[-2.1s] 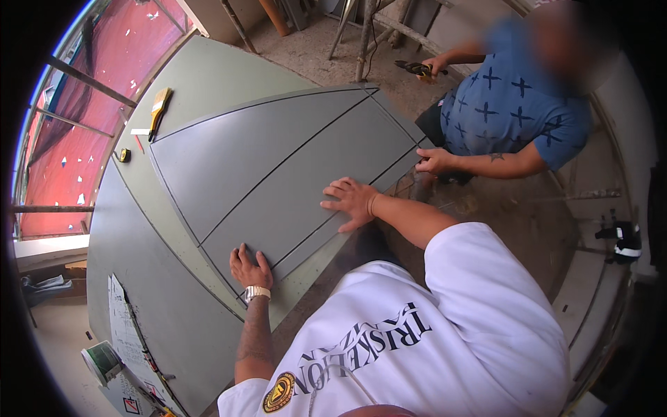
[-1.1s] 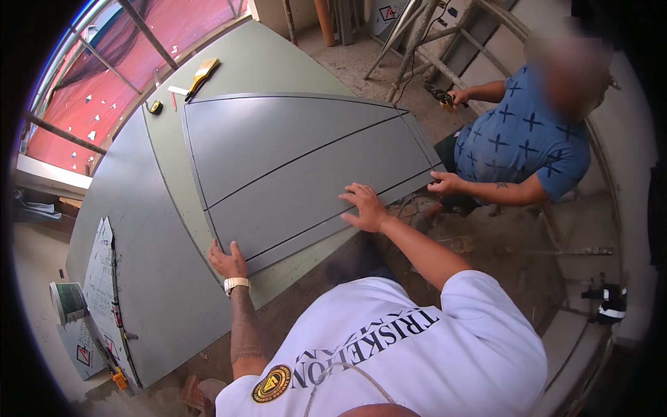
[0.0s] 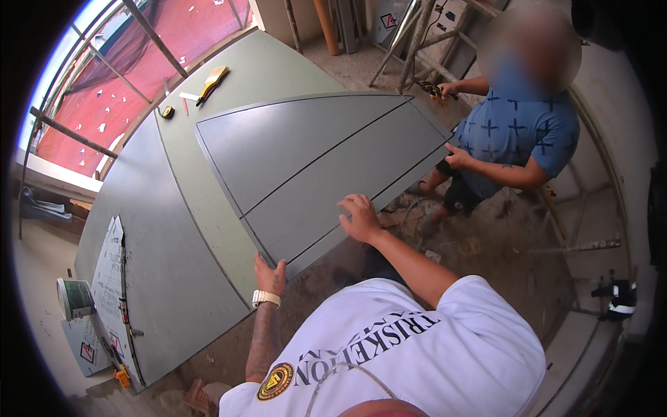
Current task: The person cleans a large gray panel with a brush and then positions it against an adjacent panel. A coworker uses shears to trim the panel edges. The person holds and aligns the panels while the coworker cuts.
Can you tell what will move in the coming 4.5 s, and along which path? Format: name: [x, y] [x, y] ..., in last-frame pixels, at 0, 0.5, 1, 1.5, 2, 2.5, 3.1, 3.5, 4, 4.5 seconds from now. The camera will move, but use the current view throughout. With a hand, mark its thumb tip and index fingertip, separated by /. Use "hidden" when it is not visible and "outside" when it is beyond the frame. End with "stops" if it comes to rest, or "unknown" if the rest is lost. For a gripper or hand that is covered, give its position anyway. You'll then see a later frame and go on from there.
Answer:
gray trapezoidal panel with black grooves: [317, 167] [315, 159] [313, 143] [312, 142] [289, 158] [301, 150] [304, 153] [303, 155] [303, 153] [302, 150]
left hand: [280, 261]/[257, 253] [261, 241]/[243, 228] [260, 232]/[244, 219] [262, 228]/[243, 207] [273, 235]/[251, 212] [302, 266]/[283, 231] [302, 263]/[285, 232] [302, 263]/[286, 233] [317, 251]/[297, 207] [269, 250]/[250, 219]
right hand: [343, 217]/[341, 205] [342, 203]/[342, 193] [330, 191]/[331, 175] [323, 201]/[324, 177] [331, 244]/[316, 220] unknown

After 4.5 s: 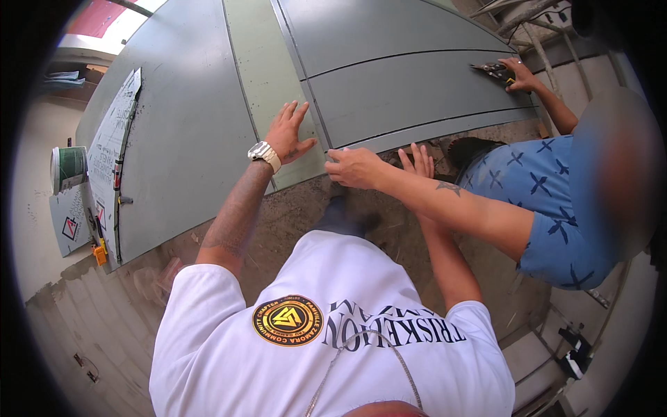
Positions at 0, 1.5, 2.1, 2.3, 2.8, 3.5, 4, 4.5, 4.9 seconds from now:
gray trapezoidal panel with black grooves: [391, 59] [340, 62] [363, 58] [363, 58] [383, 48] [399, 52] stops
left hand: [312, 141]/[303, 103] [248, 137]/[236, 117] [256, 128]/[250, 110] [256, 126]/[250, 109] [255, 128]/[249, 109] stops
right hand: [356, 168]/[352, 153] [343, 259]/[351, 255] [339, 221]/[351, 211] [314, 168]/[326, 151] [325, 121]/[346, 104] [322, 125]/[343, 107] [322, 126]/[343, 108] unknown

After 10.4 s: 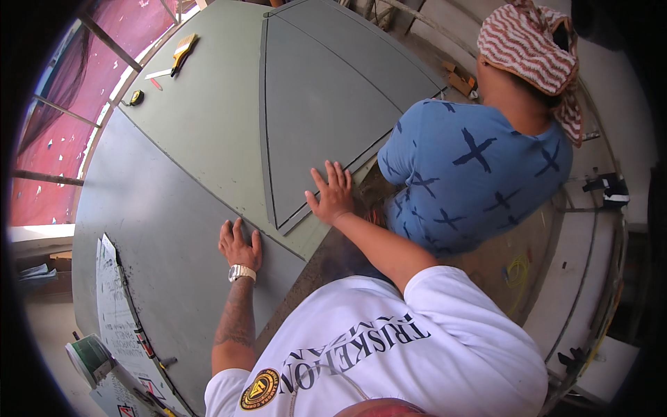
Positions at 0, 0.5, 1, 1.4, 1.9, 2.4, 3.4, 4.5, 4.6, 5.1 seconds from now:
gray trapezoidal panel with black grooves: [329, 100] [328, 100] [326, 100] [315, 105] [316, 105] [331, 106] [332, 99] [339, 106] [350, 104] [340, 104]

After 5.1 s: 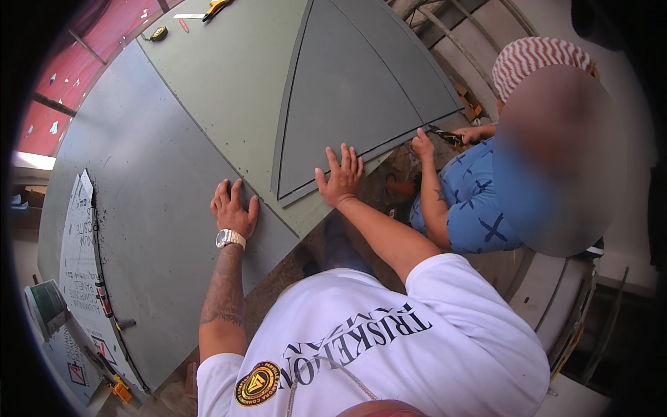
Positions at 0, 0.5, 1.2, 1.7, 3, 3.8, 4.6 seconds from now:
gray trapezoidal panel with black grooves: [357, 85] [360, 86] [360, 85] [361, 85] [354, 87] [357, 87] [382, 97]

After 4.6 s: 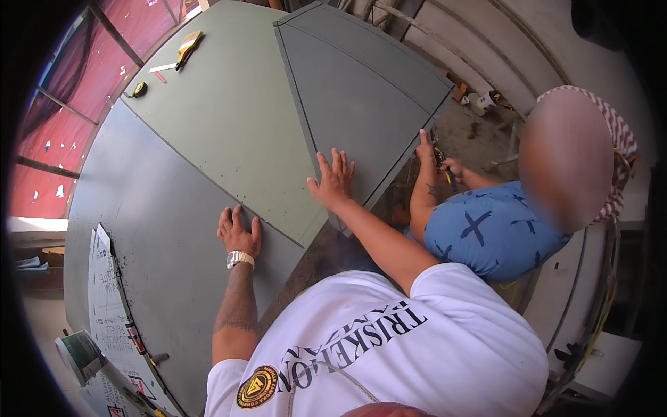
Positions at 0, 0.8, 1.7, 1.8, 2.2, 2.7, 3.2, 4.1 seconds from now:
gray trapezoidal panel with black grooves: [360, 99] [363, 101] [367, 92] [368, 92] [373, 93] [372, 91] [371, 90] [366, 99]

